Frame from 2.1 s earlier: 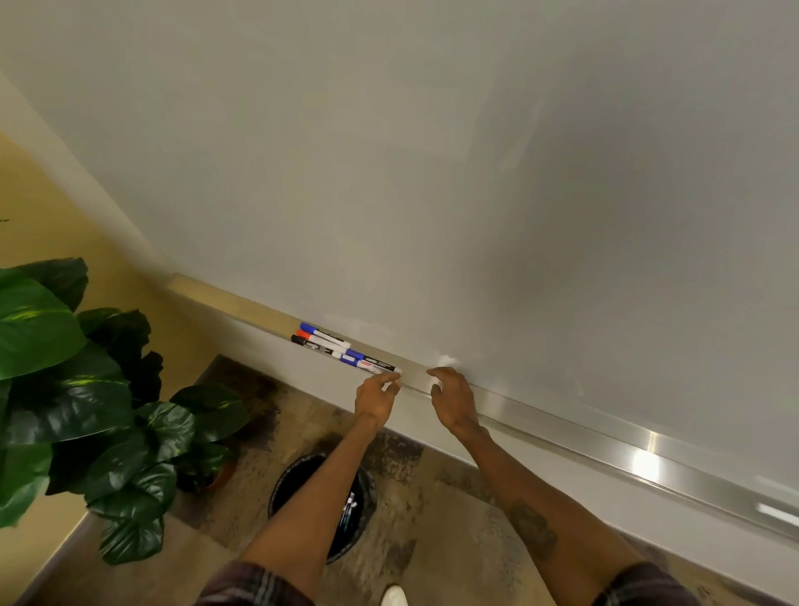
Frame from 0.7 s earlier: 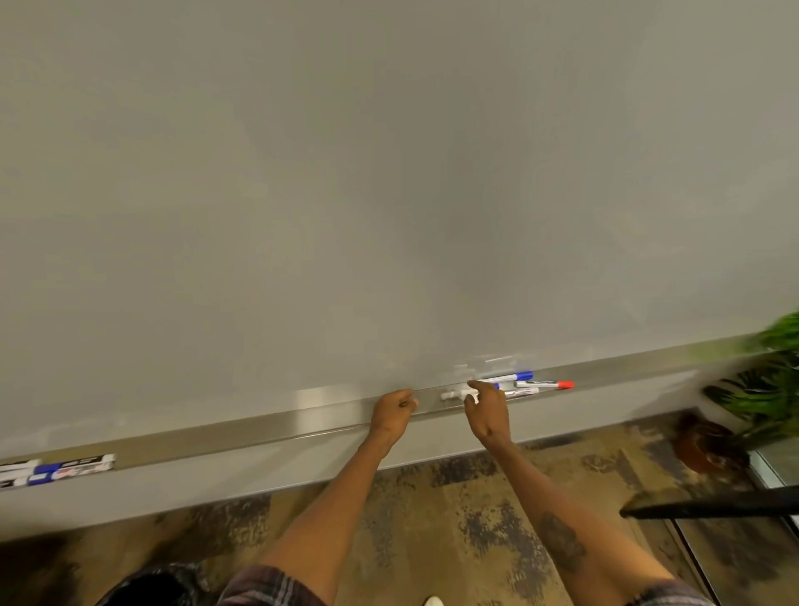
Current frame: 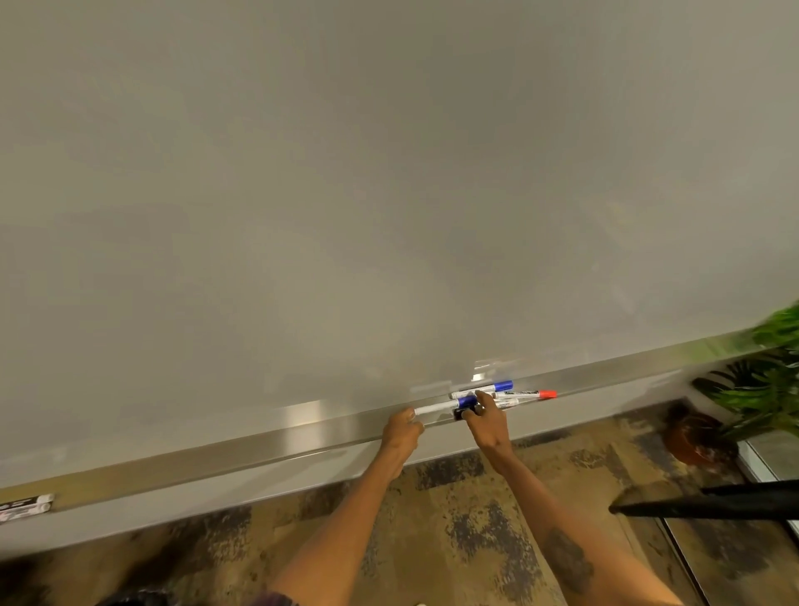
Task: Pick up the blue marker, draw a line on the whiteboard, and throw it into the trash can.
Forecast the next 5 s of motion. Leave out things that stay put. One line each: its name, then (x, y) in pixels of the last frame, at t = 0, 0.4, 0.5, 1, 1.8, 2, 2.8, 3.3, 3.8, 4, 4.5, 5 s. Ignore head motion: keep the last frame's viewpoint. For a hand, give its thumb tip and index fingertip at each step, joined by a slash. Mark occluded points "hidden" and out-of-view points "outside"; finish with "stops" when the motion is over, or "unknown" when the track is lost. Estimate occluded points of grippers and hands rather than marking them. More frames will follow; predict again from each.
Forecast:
blue marker with white barrel: (444, 405) (437, 402) (432, 401) (359, 395) (194, 405) (172, 394) outside outside outside outside outside outside
left hand: (419, 428)/(426, 425) (406, 423)/(409, 415) (399, 423)/(399, 414) (325, 448)/(337, 451) (150, 401)/(165, 393) (106, 385)/(137, 381) outside outside outside outside outside outside
right hand: (465, 413)/(467, 401) (452, 399)/(465, 385) (441, 394)/(458, 377) (337, 400)/(336, 392) (158, 419)/(161, 406) (124, 405)/(131, 384) outside outside outside outside outside outside

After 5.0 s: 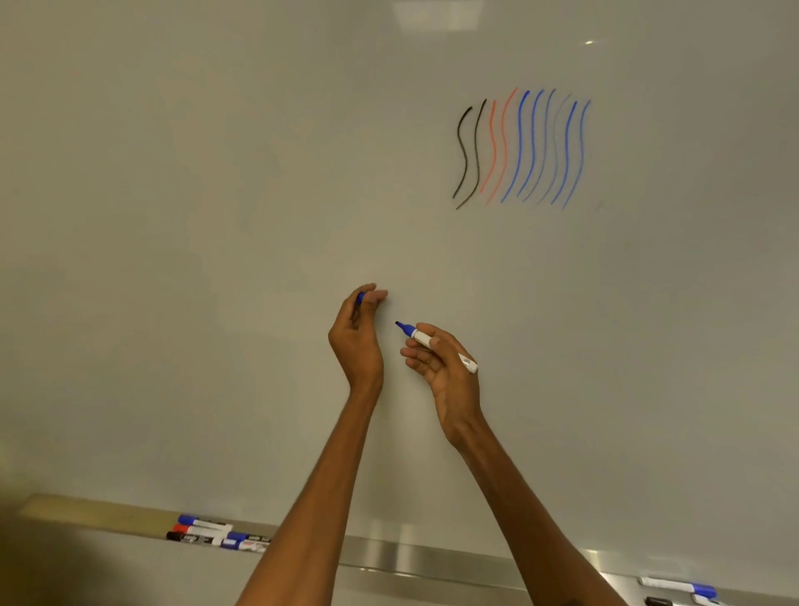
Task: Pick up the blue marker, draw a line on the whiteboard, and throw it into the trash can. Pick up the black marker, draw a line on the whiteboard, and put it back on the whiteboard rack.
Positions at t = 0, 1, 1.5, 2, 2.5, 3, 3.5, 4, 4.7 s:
blue marker with white barrel: (437, 347) (309, 409) (220, 484) outside outside outside hidden hidden hidden
left hand: (366, 300)/(368, 288) (268, 390)/(282, 383) (189, 463)/(204, 451) (124, 586)/(140, 572) outside outside (253, 587)/(264, 581) (406, 537)/(407, 533) (583, 563)/(583, 563)
right hand: (424, 341)/(417, 331) (303, 409)/(303, 401) (237, 482)/(224, 482) outside outside outside (280, 600)/(275, 603) (442, 551)/(434, 547) (650, 581)/(654, 564)

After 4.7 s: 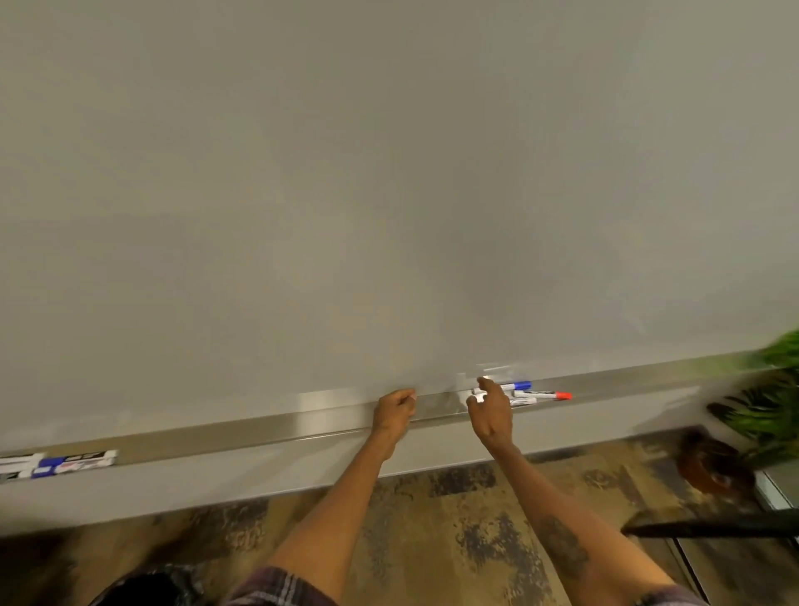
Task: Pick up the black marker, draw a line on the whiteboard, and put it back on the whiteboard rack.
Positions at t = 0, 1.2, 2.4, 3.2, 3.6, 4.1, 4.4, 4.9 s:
black marker with white barrel: (517, 401) (502, 413) (329, 358) (201, 208) (210, 157) (238, 123) (236, 93) (191, 45)
left hand: (414, 398)/(418, 397) (486, 411)/(478, 403) (286, 360)/(296, 352) (25, 179)/(56, 171) outside outside outside outside
right hand: (472, 398)/(479, 382) (529, 409)/(536, 395) (293, 370)/(287, 375) (101, 248)/(92, 213) (8, 109)/(14, 65) (71, 58)/(24, 13) (6, 11)/outside outside

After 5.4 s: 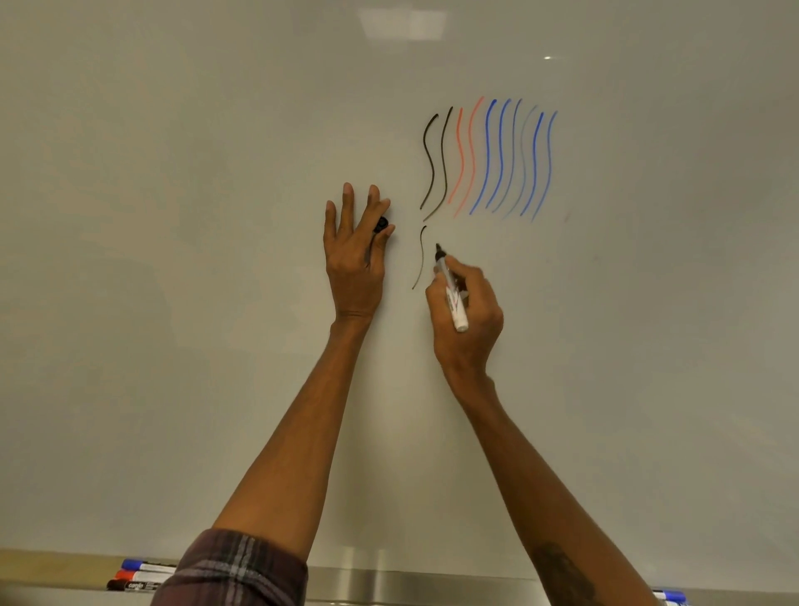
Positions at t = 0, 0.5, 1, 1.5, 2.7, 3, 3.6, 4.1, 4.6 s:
black marker with white barrel: (452, 289) (434, 343) (394, 371) (342, 396) (261, 472) (225, 519) (212, 552) (214, 561) (210, 565)
left hand: (385, 227)/(376, 200) (385, 228)/(377, 206) (315, 305)/(314, 289) (284, 368)/(295, 353) (211, 462)/(225, 451) (177, 506)/(188, 499) (168, 555)/(179, 554) (169, 605)/(170, 601) outside
right hand: (441, 277)/(450, 262) (425, 331)/(431, 316) (387, 365)/(378, 353) (334, 397)/(326, 385) (247, 477)/(251, 468) (235, 531)/(236, 517) (244, 556)/(240, 550) (237, 592)/(239, 574) (236, 587)/(234, 568)

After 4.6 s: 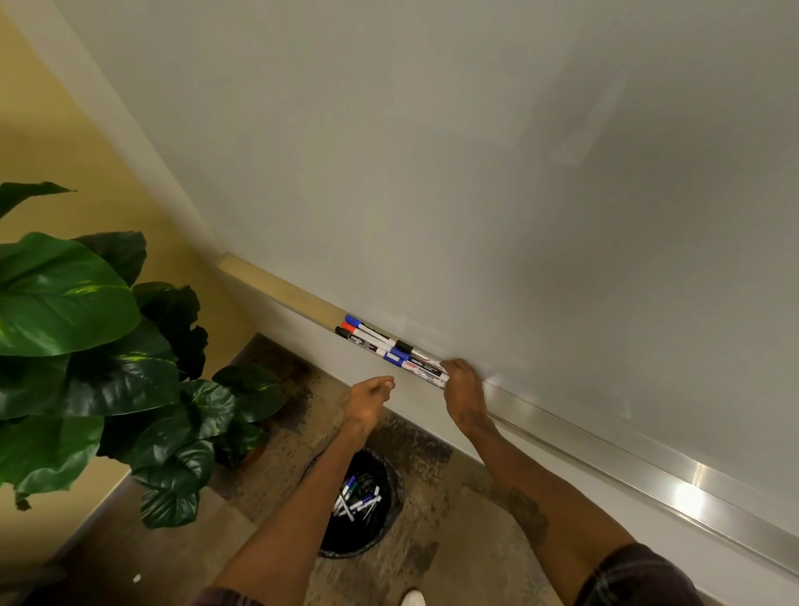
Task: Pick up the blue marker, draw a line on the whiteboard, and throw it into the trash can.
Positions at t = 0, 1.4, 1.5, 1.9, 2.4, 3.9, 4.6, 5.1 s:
blue marker with black label: outside outside outside outside outside outside (752, 465) outside
left hand: (391, 386)/(391, 379) (735, 524)/(724, 492) (768, 541)/(758, 510) outside outside outside outside outside
right hand: (444, 385)/(442, 367) outside outside outside outside outside (797, 495)/(783, 466) outside

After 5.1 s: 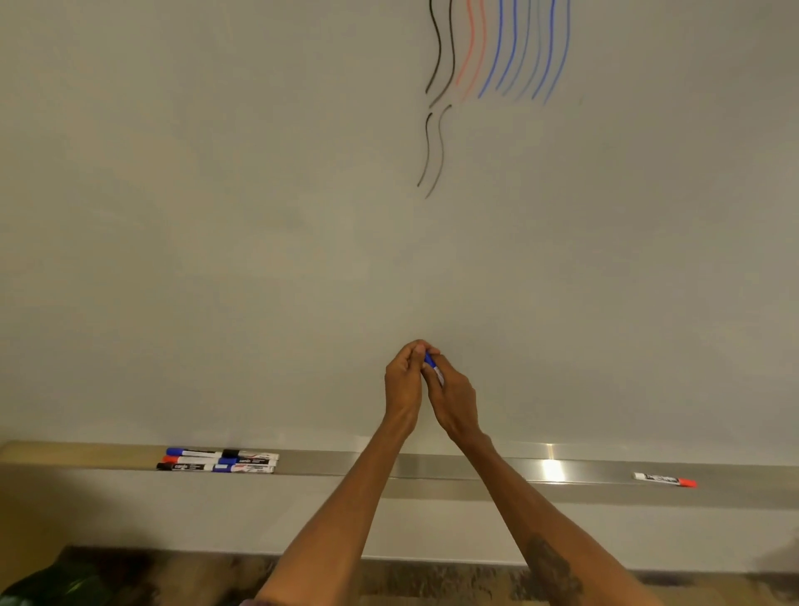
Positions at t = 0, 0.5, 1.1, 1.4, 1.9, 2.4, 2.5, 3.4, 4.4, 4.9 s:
blue marker with black label: (434, 367) (426, 300) (429, 246) (460, 207) (489, 199) (466, 190) (465, 235) (465, 246) (383, 267) (356, 291)
left hand: (419, 349)/(433, 348) (409, 281)/(425, 282) (369, 161)/(375, 151) (386, 111)/(377, 86) (390, 112)/(375, 84) (395, 116)/(383, 91) (394, 115)/(380, 86) (386, 135)/(376, 109) (327, 238)/(337, 228) (305, 268)/(314, 260)
right hand: (427, 362)/(429, 346) (415, 297)/(414, 283) (424, 218)/(440, 176) (468, 183)/(451, 162) (478, 175)/(472, 161) (456, 182)/(465, 162) (454, 217)/(458, 202) (447, 236)/(450, 217) (369, 263)/(367, 251) (341, 289)/(339, 277)

